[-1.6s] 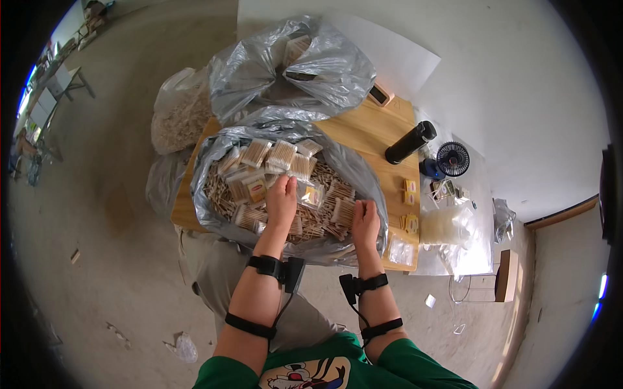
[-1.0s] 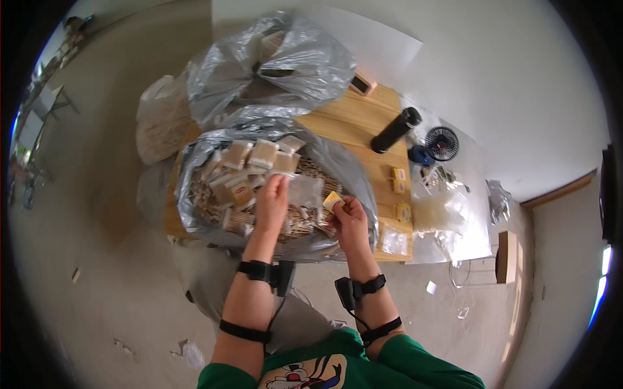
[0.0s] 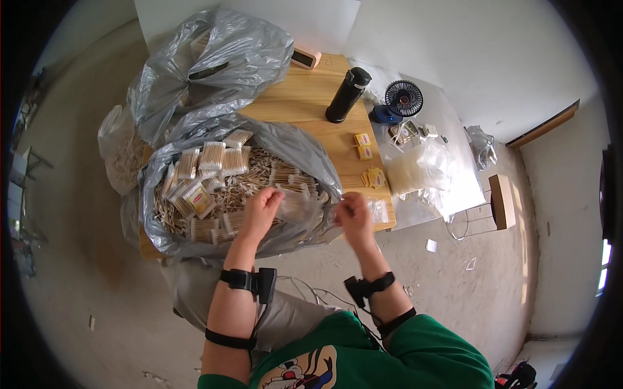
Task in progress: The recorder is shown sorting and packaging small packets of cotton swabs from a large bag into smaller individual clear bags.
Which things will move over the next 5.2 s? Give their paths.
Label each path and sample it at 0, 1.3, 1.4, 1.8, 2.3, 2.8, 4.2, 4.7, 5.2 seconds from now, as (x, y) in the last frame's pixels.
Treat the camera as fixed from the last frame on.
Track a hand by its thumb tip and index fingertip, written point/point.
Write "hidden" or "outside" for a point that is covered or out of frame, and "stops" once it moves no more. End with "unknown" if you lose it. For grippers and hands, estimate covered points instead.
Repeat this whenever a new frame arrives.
small clear plastic bag: (297, 207) (368, 208) (366, 208) (370, 213) stops
clear cotton swab packet: (233, 223) (256, 216) (256, 218) (275, 188) (306, 179) (315, 186) (317, 186) (318, 185) (317, 181)
left hand: (282, 193)/(281, 198) (250, 226)/(240, 203) (250, 228)/(241, 205) (262, 202)/(256, 193) (276, 192)/(273, 195) (293, 192)/(290, 193) (296, 195)/(290, 194) (295, 197)/(289, 197) (288, 194)/(282, 193)
right hand: (337, 207)/(341, 199) (363, 212)/(371, 195) (363, 211)/(371, 195) (346, 201)/(348, 189) (301, 179)/(299, 176) (293, 198)/(292, 187) (297, 198)/(298, 184) (298, 198)/(299, 186) (294, 193)/(295, 179)

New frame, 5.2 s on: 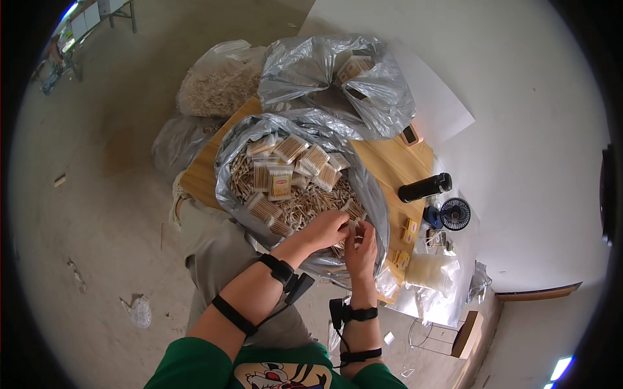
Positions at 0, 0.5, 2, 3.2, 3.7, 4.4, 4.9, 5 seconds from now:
clear cotton swab packet: (354, 231) (363, 218) (341, 226) (324, 215) (322, 209) (321, 213) (320, 216) (323, 218)
yellow label card: hidden (362, 218) (341, 227) (334, 226) (346, 232) (366, 243) (402, 258) (401, 258)
left hand: (348, 230)/(343, 226) (350, 212)/(341, 211) (342, 201)/(330, 209) (324, 191)/(309, 196) (323, 186)/(312, 190) (322, 186)/(312, 195) stops
right hand: (353, 233)/(362, 223) (366, 233)/(372, 224) (361, 224)/(357, 225) (356, 225)/(361, 225) (343, 232)/(347, 229) (367, 249)/(366, 242) (407, 264)/(409, 252) (405, 263)/(407, 253)

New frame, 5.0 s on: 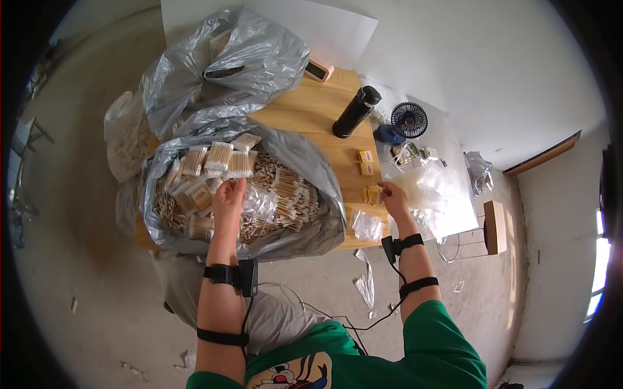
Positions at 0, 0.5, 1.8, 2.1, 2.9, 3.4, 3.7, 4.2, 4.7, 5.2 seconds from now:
clear cotton swab packet: (259, 203) (278, 213) (290, 210) (280, 212) (364, 225) (363, 227) (366, 227) (370, 217) (369, 227) (369, 227)
clear cotton swab packet: (221, 238) (221, 238) (221, 238) (221, 238) (221, 238) (221, 238) (227, 234) (223, 219) (256, 210) (258, 210)
left hand: (240, 178)/(240, 187) (266, 189)/(264, 195) (273, 190)/(267, 205) (243, 184)/(251, 194) (237, 178)/(240, 191) (220, 197)/(214, 202) (232, 232)/(224, 220) (233, 216)/(225, 208) (264, 202)/(260, 200) (261, 208)/(263, 213)
right hand: (381, 195)/(378, 184) (311, 204)/(314, 196) (309, 205)/(311, 207) (302, 207)/(305, 204) (382, 221)/(387, 221) (352, 227)/(361, 211) (352, 225)/(361, 209) (362, 215)/(370, 200) (275, 194)/(280, 183) (276, 196)/(282, 187)

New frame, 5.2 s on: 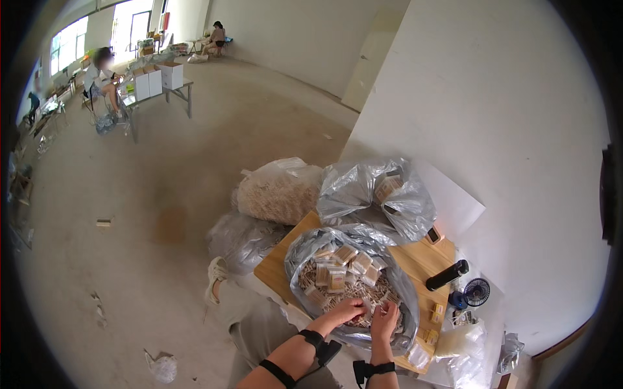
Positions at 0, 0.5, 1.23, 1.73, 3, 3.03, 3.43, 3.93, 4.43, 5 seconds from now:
clear cotton swab packet: (375, 307) (368, 311) (371, 302) (374, 301) (360, 305) (361, 305) (363, 300) (365, 303) (358, 297) (368, 302)
yellow label card: hidden hidden hidden (369, 302) (356, 308) (356, 308) (358, 306) (360, 304) (355, 299) (359, 312)
left hand: (368, 308)/(366, 313) (368, 310)/(363, 313) (367, 308)/(362, 308) (365, 298)/(357, 299) (357, 293)/(351, 295) (357, 294)/(351, 295) (360, 299)/(353, 299) (357, 291)/(354, 298) (344, 284)/(337, 291) (363, 293)/(360, 292)
right hand: (380, 307)/(386, 303) (368, 314)/(372, 304) (372, 308)/(378, 301) (375, 314)/(380, 304) (372, 300)/(371, 301) (370, 301)/(369, 301) (366, 296)/(366, 296) (380, 299)/(370, 302) (385, 298)/(384, 302) (381, 302)/(370, 303)

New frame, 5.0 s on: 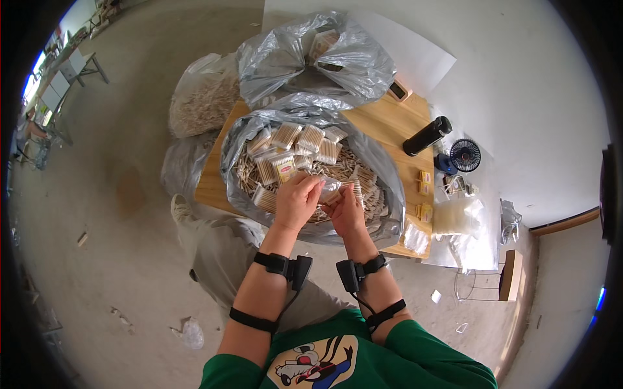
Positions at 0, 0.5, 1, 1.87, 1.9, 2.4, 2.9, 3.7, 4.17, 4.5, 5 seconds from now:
clear cotton swab packet: (329, 190) (317, 180) (333, 193) (415, 236) (414, 236) (408, 240) (413, 235) (413, 240) stops
yellow label card: (331, 199) (418, 202) (425, 206) stops
clear cotton swab packet: (265, 199) (265, 199) (265, 199) (269, 200) (269, 200) (271, 201) (280, 198) (336, 203) (337, 193) stops
left hand: (321, 179)/(317, 179) (296, 170)/(297, 172) (320, 181)/(320, 177) (296, 175)/(291, 176) (292, 175)/(286, 176) (274, 207)/(260, 182) (279, 191)/(267, 174) (323, 199)/(322, 204) (337, 197)/(334, 198) stops
right hand: (351, 183)/(339, 187) (413, 200)/(416, 194) (423, 206)/(431, 202) (422, 233)/(428, 225) (423, 235)/(429, 227) (399, 236)/(410, 222) (413, 223)/(423, 214) (348, 197)/(356, 185) (337, 203)/(342, 191) (338, 203)/(340, 190) (345, 192)/(345, 185)

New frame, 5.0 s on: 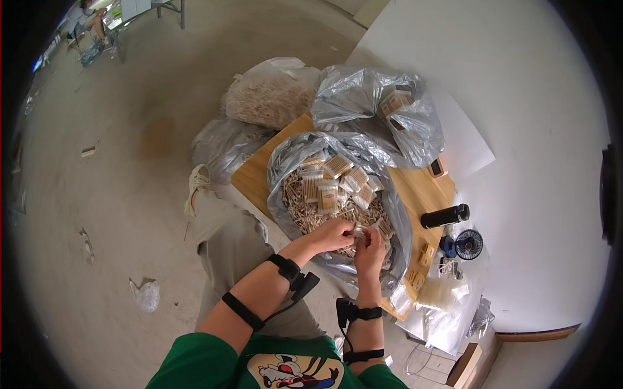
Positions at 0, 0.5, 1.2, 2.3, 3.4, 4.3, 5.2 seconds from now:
clear cotton swab packet: (360, 234) (357, 223) (350, 233) (343, 220) (334, 203) (368, 247) (397, 297)
yellow label card: hidden (356, 224) hidden (344, 221) (420, 268) (420, 279) (420, 279)
left hand: (354, 238)/(350, 236) (354, 222)/(348, 219) (351, 225)/(346, 222) (337, 201)/(328, 201) (314, 182)/(306, 194) (338, 206)/(331, 209) (319, 206)/(321, 184)
right hand: (365, 236)/(367, 230) (369, 239)/(373, 234) (363, 222)/(360, 223) (384, 231)/(379, 234) (413, 264)/(416, 264) (374, 261)/(387, 254) (391, 291)/(405, 284)

